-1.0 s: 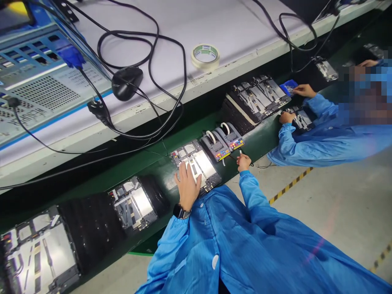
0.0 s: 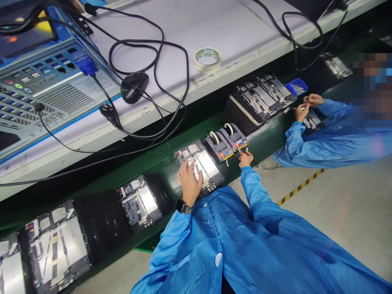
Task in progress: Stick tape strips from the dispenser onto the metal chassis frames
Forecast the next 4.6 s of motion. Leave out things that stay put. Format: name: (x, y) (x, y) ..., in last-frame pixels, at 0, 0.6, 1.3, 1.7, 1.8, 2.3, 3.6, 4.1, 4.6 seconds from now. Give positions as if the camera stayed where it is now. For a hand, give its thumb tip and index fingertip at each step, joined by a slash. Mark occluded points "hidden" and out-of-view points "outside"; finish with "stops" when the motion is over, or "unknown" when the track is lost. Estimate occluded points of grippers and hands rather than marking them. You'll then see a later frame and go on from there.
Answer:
white tape strip: (247, 150) (222, 121) (194, 124) (192, 125) (190, 127) (189, 127) (189, 135) (187, 133) (186, 133)
white tape strip: (239, 151) (216, 130) (194, 146) stops
left hand: (200, 172)/(195, 163) (202, 148)/(192, 141) (200, 148)/(191, 141) (200, 148)/(193, 141) stops
right hand: (240, 151)/(246, 151) (211, 142)/(221, 126) (201, 144)/(195, 125) (200, 144)/(193, 126) (200, 145)/(192, 127) (200, 146)/(191, 128) (203, 146)/(191, 138) (199, 149)/(189, 136) (200, 148)/(188, 134)

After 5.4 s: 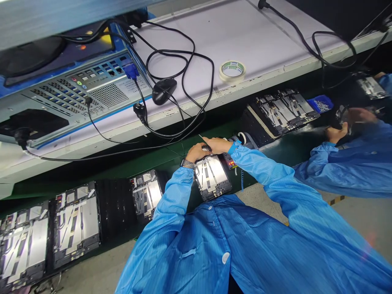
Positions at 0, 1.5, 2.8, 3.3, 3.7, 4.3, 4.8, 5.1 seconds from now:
white tape strip: hidden (214, 138) (184, 148) (185, 149) (193, 152) (195, 167) stops
left hand: (211, 153)/(207, 145) (214, 154)/(207, 147) (192, 162)/(188, 160) (192, 161)/(188, 158) (193, 161)/(187, 157) (193, 162)/(190, 156) stops

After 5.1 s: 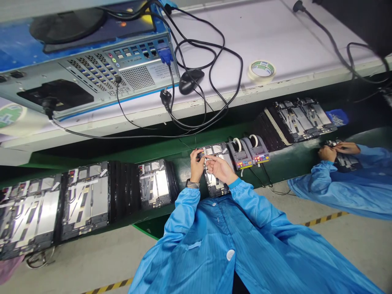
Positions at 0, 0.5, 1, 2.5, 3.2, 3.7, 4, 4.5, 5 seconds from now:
metal chassis frame: (217, 170) (217, 170) (217, 170) (217, 170) (196, 177) (151, 183) (152, 182) (152, 179) (152, 184)
small gray square piece: (199, 156) (200, 157) (200, 157) (199, 155) hidden hidden hidden hidden (194, 169)
left hand: (204, 157)/(204, 152) (203, 157)/(205, 153) (203, 157)/(205, 153) (204, 155)/(205, 152) (187, 185)/(180, 176) unknown
right hand: (212, 157)/(207, 157) (212, 157)/(207, 156) (212, 159)/(206, 158) (230, 153)/(226, 147) (208, 195)/(210, 173) (160, 203)/(166, 177) (161, 200)/(167, 176) (197, 206)/(192, 205) (245, 170)/(246, 170)

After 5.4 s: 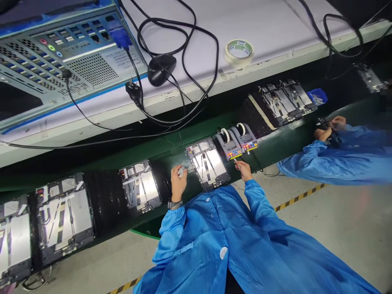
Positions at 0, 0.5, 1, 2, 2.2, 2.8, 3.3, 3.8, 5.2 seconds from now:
white tape strip: (236, 161) (212, 158) (203, 152) (203, 151) (203, 149) (202, 148) (208, 141) (210, 148) hidden
left hand: (186, 170)/(183, 166) (189, 164)/(188, 161) (201, 160)/(189, 153) (201, 159)/(190, 154) (202, 159)/(190, 154) (201, 157)/(190, 153) (201, 156)/(188, 152) (201, 156)/(189, 153) (189, 166)/(184, 160)
right hand: (235, 161)/(235, 162) (214, 157)/(216, 158) (202, 153)/(205, 151) (201, 155)/(204, 151) (200, 156)/(204, 150) (203, 154)/(199, 146) (210, 144)/(212, 144) (206, 155)/(207, 146) (198, 159)/(200, 159)

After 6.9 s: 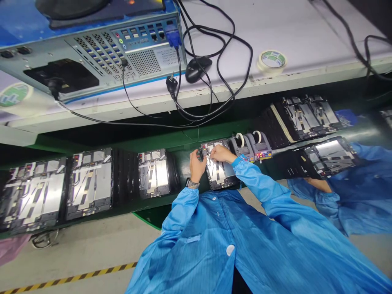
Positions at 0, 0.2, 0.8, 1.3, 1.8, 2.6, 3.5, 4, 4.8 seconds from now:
left hand: (205, 157)/(199, 149) (206, 157)/(199, 147) (204, 157)/(198, 152) (225, 175)/(223, 161) (226, 173)/(223, 160) (226, 172)/(223, 159) (227, 172)/(223, 160) (226, 171)/(218, 158) (215, 169)/(205, 157)
right hand: (211, 157)/(212, 159) (211, 157)/(212, 160) (216, 156)/(219, 158) (219, 155)/(221, 157) (221, 155)/(221, 157) (221, 155)/(221, 157) (214, 154)/(223, 151) (224, 151)/(233, 152) (234, 166)/(234, 159)

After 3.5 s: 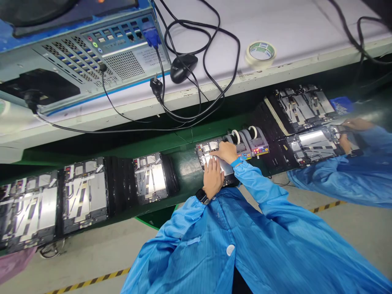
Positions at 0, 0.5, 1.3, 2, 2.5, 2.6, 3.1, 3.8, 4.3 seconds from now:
small gray square piece: hidden hidden hidden (194, 164) (196, 156) (196, 155) (195, 157) hidden hidden
white tape strip: hidden hidden hidden (258, 157) (258, 156) (258, 157) (263, 156) (267, 161) (242, 135)
left hand: (223, 172)/(219, 159) (222, 171)/(214, 158) (211, 170)/(200, 158) (199, 165)/(193, 159) (201, 158)/(194, 151) (201, 158)/(195, 151) (201, 159)/(195, 152) (216, 155)/(213, 146) (224, 145)/(217, 136)
right hand: (209, 154)/(219, 150) (219, 151)/(229, 150) (230, 165)/(230, 157) (262, 158)/(262, 159) (257, 156)/(259, 159) (258, 157)/(260, 159) (259, 157)/(263, 159) (257, 163)/(265, 163) (234, 145)/(243, 136)

